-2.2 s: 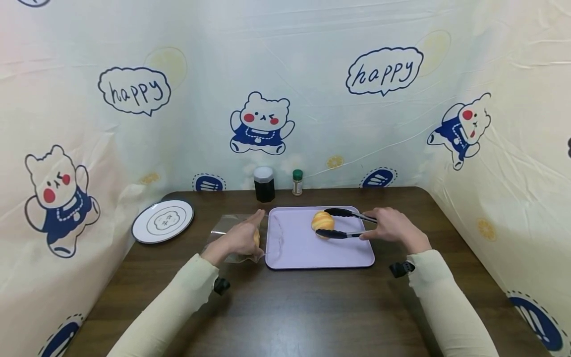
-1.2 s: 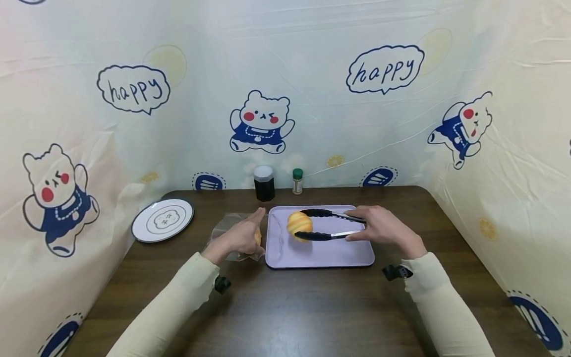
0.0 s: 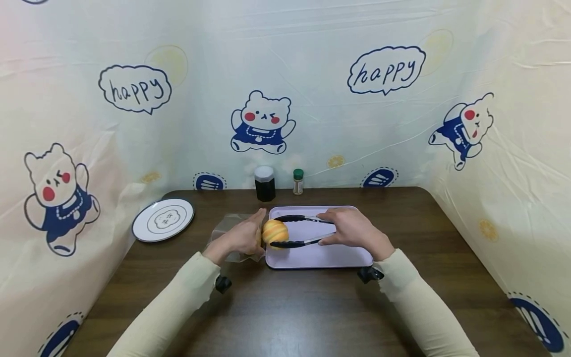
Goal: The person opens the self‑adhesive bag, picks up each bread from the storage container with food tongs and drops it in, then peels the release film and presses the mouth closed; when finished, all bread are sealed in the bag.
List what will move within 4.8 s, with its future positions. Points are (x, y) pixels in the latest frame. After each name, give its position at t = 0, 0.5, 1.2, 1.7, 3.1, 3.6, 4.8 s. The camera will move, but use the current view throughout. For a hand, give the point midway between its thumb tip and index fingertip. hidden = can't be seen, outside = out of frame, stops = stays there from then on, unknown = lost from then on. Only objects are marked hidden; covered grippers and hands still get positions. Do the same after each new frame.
black and steel food tongs: (309, 230) (302, 231) (298, 231) (304, 233) (310, 231) (345, 214) (389, 220)
right hand: (310, 231) (301, 233) (298, 235) (304, 233) (312, 232) (346, 219) (387, 230)

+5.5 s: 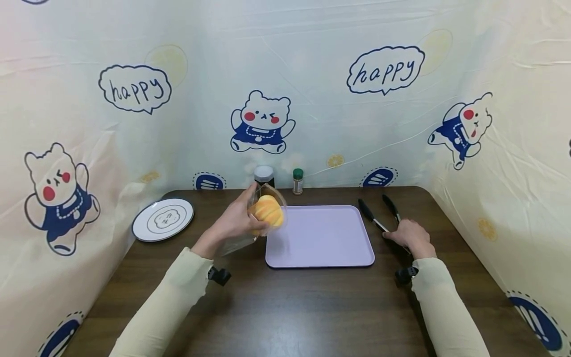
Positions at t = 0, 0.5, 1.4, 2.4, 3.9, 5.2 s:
clear self-adhesive plastic bag: (252, 220) (258, 216) (273, 210) (285, 209) (300, 211) (296, 212)
plump striped croissant: (269, 211) (274, 203) (284, 198) (293, 192) (296, 191) (298, 188)
golden croissant: hidden hidden (275, 216) (287, 213) (306, 213) (295, 211)
left hand: (253, 202) (257, 193) (266, 188) (273, 185) (271, 195) (267, 188)
right hand: (386, 239) (378, 218) (297, 223) (292, 208) (314, 190) (322, 185)

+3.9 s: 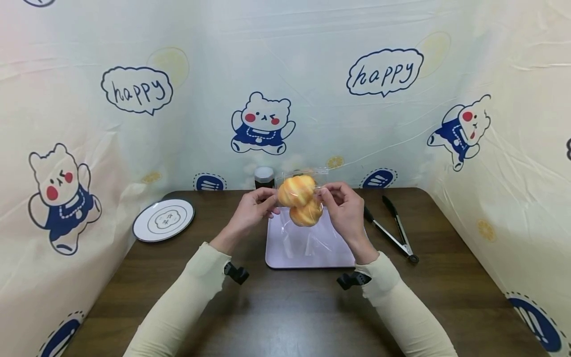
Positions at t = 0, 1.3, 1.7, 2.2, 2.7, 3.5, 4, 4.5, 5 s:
clear self-adhesive plastic bag: (300, 211) (296, 212) (285, 208) (281, 200) (285, 205) (298, 207) (298, 209) (294, 211) (287, 207)
plump striped croissant: (296, 191) (298, 188) (291, 186) (283, 177) (288, 181) (299, 189) (298, 191) (295, 191) (290, 188)
golden croissant: (306, 213) (295, 211) (288, 211) (281, 203) (286, 207) (301, 212) (300, 215) (295, 218) (289, 213)
left hand: (271, 196) (267, 189) (260, 181) (250, 174) (254, 177) (265, 188) (264, 185) (259, 182) (254, 176)
right hand: (314, 190) (322, 186) (311, 194) (298, 242) (302, 215) (319, 184) (318, 188) (317, 189) (306, 203)

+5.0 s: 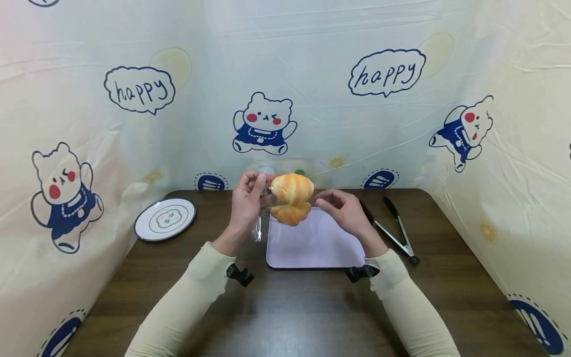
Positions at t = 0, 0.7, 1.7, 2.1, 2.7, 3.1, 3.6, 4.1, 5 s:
clear self-adhesive plastic bag: (288, 207) (286, 209) (287, 218) (287, 220) (288, 221) (288, 223) (288, 224) (286, 213) (271, 208)
plump striped croissant: (292, 188) (286, 187) (296, 208) (297, 212) (298, 216) (299, 218) (298, 218) (295, 212) (278, 200)
golden croissant: (290, 213) (291, 214) (281, 229) (281, 231) (281, 234) (280, 235) (280, 235) (277, 225) (262, 219)
thin clear release film strip: hidden hidden hidden hidden hidden hidden (303, 186) (318, 175) (354, 187)
left hand: (256, 176) (252, 175) (275, 184) (281, 188) (284, 191) (285, 191) (285, 190) (270, 187) (246, 177)
right hand: (307, 203) (312, 235) (298, 188) (284, 184) (287, 187) (290, 184) (299, 178) (331, 167) (379, 169)

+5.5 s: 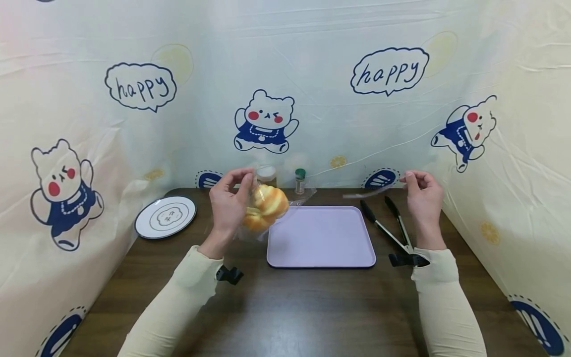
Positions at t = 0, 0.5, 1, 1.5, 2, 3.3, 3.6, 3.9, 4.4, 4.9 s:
thin clear release film strip: (375, 192) (395, 226) (392, 239) (388, 237) (392, 237) (391, 235) (396, 229) stops
left hand: (243, 172) (244, 175) (246, 174) (248, 175) (251, 176) stops
right hand: (399, 173) (395, 198) (389, 218) (394, 218) (395, 209) (402, 212) (406, 205) (405, 208) (405, 199) (390, 197)

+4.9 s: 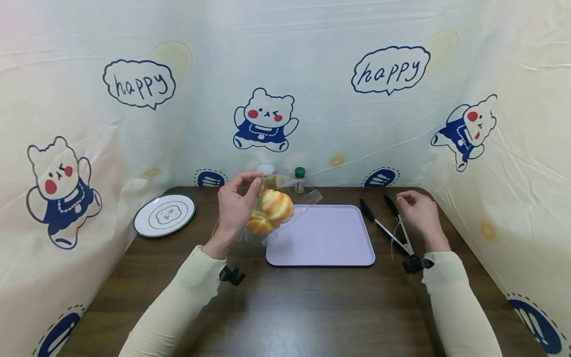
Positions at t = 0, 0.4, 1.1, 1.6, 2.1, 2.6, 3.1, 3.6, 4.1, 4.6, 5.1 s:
clear self-adhesive plastic bag: (273, 208) (277, 209) (280, 212) (292, 216) (298, 218) (299, 221) (299, 222) (300, 221) (299, 218) (298, 219) (290, 213)
plump striped croissant: (277, 205) (281, 205) (289, 203) (301, 203) (304, 201) (306, 202) (306, 203) (306, 202) (306, 205) (304, 205) (298, 204)
golden croissant: (260, 224) (265, 223) (276, 222) (292, 223) (298, 225) (301, 229) (301, 230) (301, 229) (299, 226) (300, 228) (286, 224)
left hand: (254, 177) (256, 177) (253, 178) (258, 181) (259, 183) (257, 185) (256, 185) (257, 183) (262, 188) (258, 187) (264, 185)
right hand: (390, 197) (342, 204) (312, 201) (322, 191) (325, 186) (328, 186) (330, 186) (332, 186) (330, 190) (330, 186) (323, 189)

